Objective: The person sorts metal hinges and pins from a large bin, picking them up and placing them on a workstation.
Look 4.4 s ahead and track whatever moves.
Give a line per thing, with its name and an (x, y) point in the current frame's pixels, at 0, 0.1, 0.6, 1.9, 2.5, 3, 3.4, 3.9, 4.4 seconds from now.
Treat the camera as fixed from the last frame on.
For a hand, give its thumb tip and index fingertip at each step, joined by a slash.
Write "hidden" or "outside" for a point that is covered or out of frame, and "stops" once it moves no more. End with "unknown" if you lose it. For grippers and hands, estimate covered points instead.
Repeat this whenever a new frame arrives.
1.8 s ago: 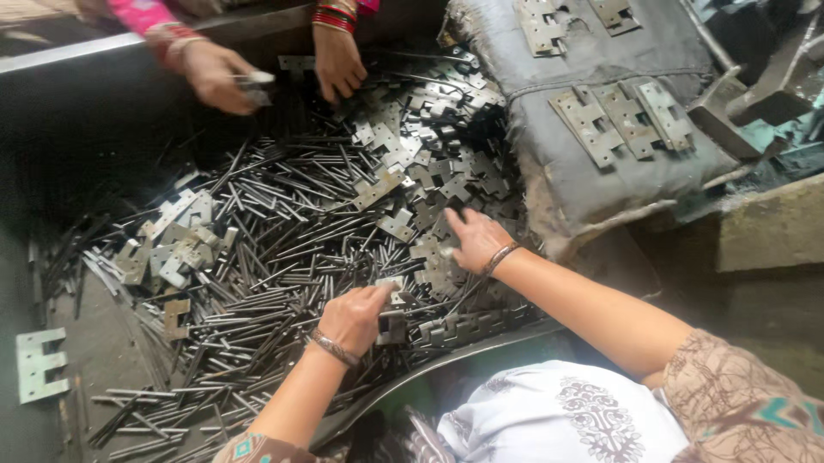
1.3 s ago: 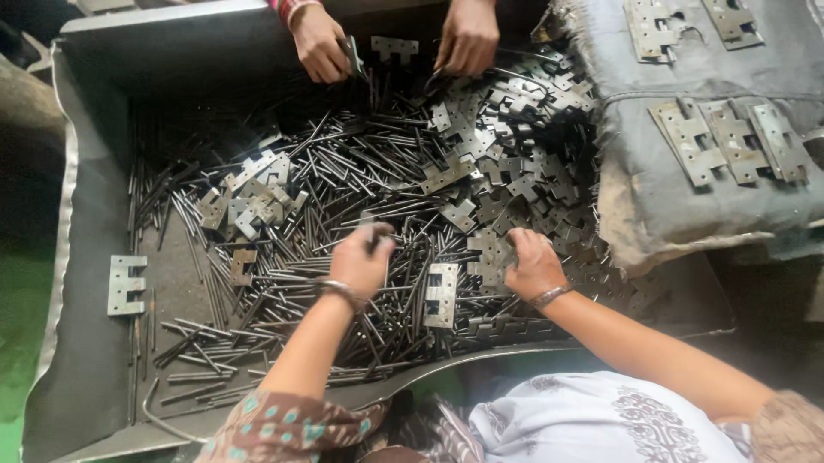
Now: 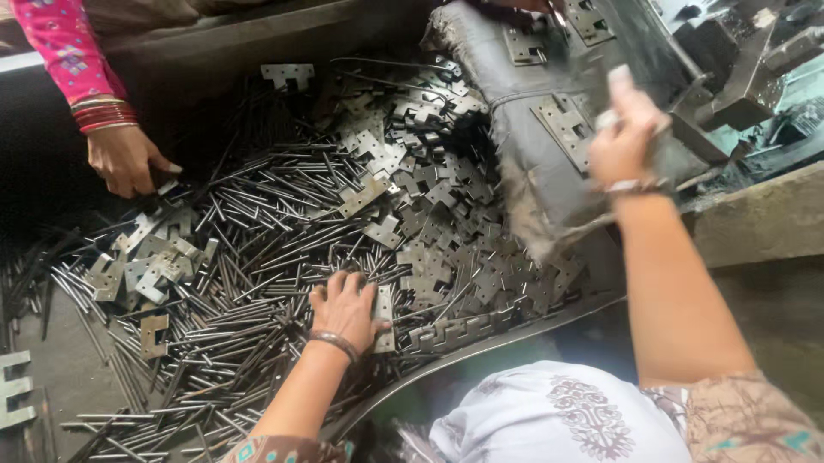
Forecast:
shiny notched hinge leaf: (382, 318) (389, 324) (397, 308) (299, 236) (373, 241) (455, 215) (481, 205) (459, 226) (641, 77)
steel hinge: (615, 103) (656, 55) (632, 115) hidden hidden hidden hidden hidden hidden
grey hinge leaf: (425, 268) (425, 268) (425, 268) (420, 265) (383, 254) (461, 230) (484, 220) hidden hidden
pale silver hinge leaf: (13, 390) (13, 390) (13, 390) (13, 390) (13, 390) outside (17, 339) (105, 325) (173, 315)
left hand: (388, 326)/(373, 286) (391, 336)/(378, 285) (381, 283)/(383, 285) (301, 230)/(302, 227) (375, 245)/(393, 239) (62, 348)/outside (94, 339)/(24, 359) (134, 333)/(53, 355) (166, 339)/(152, 336)
right hand: (615, 106)/(615, 73) (664, 100)/(669, 54) (424, 270)/(401, 238) (447, 272)/(432, 241) (415, 258)/(397, 224) (483, 215)/(463, 197) (500, 209)/(483, 192) (487, 224)/(466, 202) (640, 90)/(638, 60)

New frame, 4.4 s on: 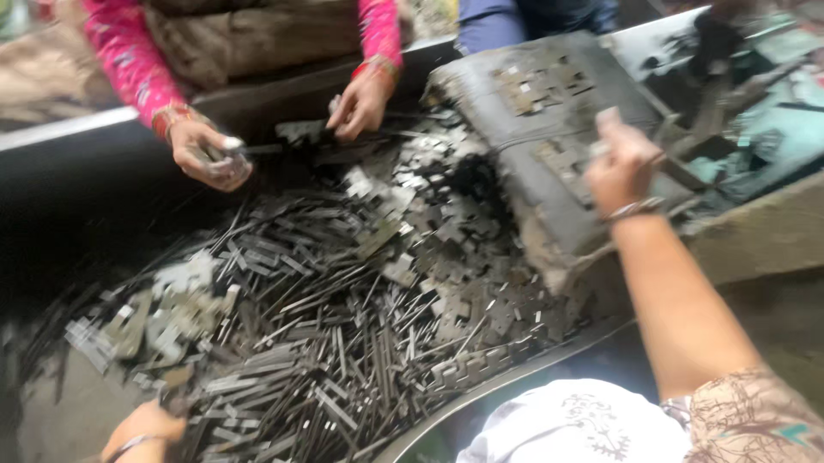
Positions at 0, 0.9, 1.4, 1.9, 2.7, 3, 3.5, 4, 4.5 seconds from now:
pale silver hinge leaf: (176, 386) (242, 358) (257, 382) (277, 355) (278, 326) (357, 289) (525, 123) (581, 155) (581, 155)
steel hinge leaf: hidden (374, 262) (395, 301) (377, 280) (310, 318) (381, 292) hidden hidden hidden
brass-tinted hinge leaf: (154, 392) (154, 392) (154, 392) (154, 392) (154, 392) (216, 380) (307, 362) (286, 343) (285, 360)
left hand: (167, 413)/(151, 411) (238, 370)/(246, 355) (245, 387)/(257, 365) (308, 347)/(310, 335) (296, 319)/(314, 305) (204, 386)/(196, 390) (297, 389)/(287, 364) (276, 377)/(266, 355) (288, 356)/(288, 339)
right hand: (606, 142)/(600, 118) (380, 248)/(359, 236) (415, 299)/(398, 300) (394, 288)/(373, 272) (348, 332)/(308, 302) (380, 280)/(362, 262) (527, 139)/(516, 101) (458, 199)/(453, 194) (382, 294)/(373, 289)

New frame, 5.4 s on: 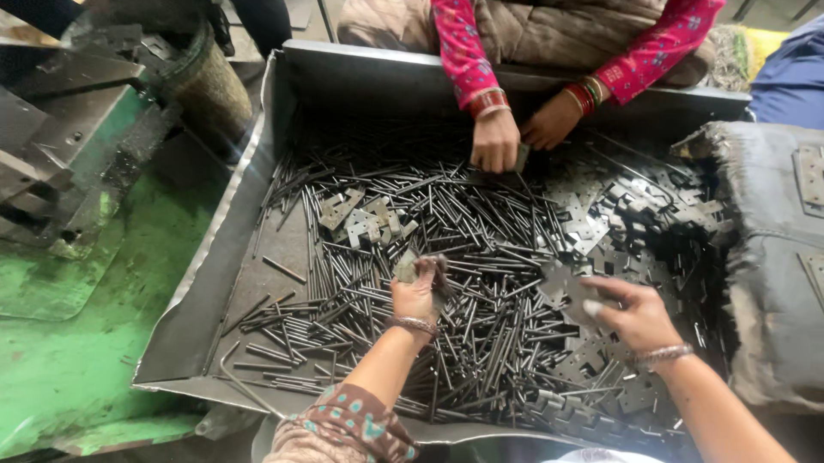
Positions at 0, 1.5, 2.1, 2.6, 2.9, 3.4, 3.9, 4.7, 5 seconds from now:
brass-tinted hinge leaf: (412, 270) (643, 334) (620, 316) outside outside outside hidden hidden hidden
dark grey hinge leaf: (566, 289) (652, 348) (631, 326) hidden hidden hidden hidden hidden hidden
silver hinge leaf: (373, 221) (385, 222) (433, 256) (524, 338) (505, 285) (448, 292) (462, 300) (532, 324) (621, 305)
grey hinge leaf: hidden hidden hidden hidden hidden (589, 331) (612, 340) (538, 340) (616, 327)
left hand: (431, 257)/(435, 260) (385, 240)/(361, 191) (435, 285)/(437, 261) (508, 340)/(522, 335) (501, 272)/(506, 270) (426, 221)/(455, 228) (454, 302)/(456, 297) (496, 294)/(539, 315) (511, 309)/(496, 281)
right hand: (588, 312)/(582, 286) (681, 353)/(647, 324) (658, 340)/(630, 308) outside outside (599, 374)/(579, 358) (620, 349)/(624, 332) (554, 382)/(529, 340) (634, 331)/(624, 290)

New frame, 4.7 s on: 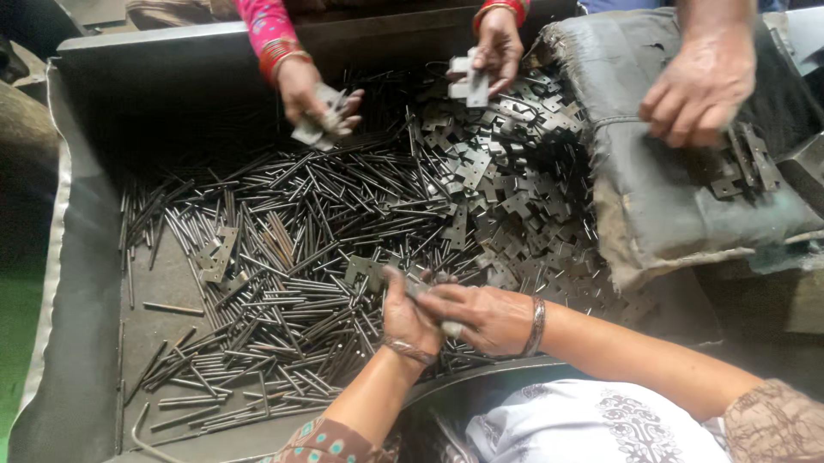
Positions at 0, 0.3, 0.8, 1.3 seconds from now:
silver hinge leaf: (415, 286) (486, 240) (749, 155) hidden
grey hinge leaf: (431, 296) (494, 258) hidden hidden
left hand: (382, 265)/(430, 270) (407, 272)/(387, 249) (406, 274)/(405, 264) (359, 250)/(367, 237)
right hand: (453, 330)/(421, 299) (508, 258)/(493, 221) (633, 193)/(649, 150) (500, 274)/(475, 254)

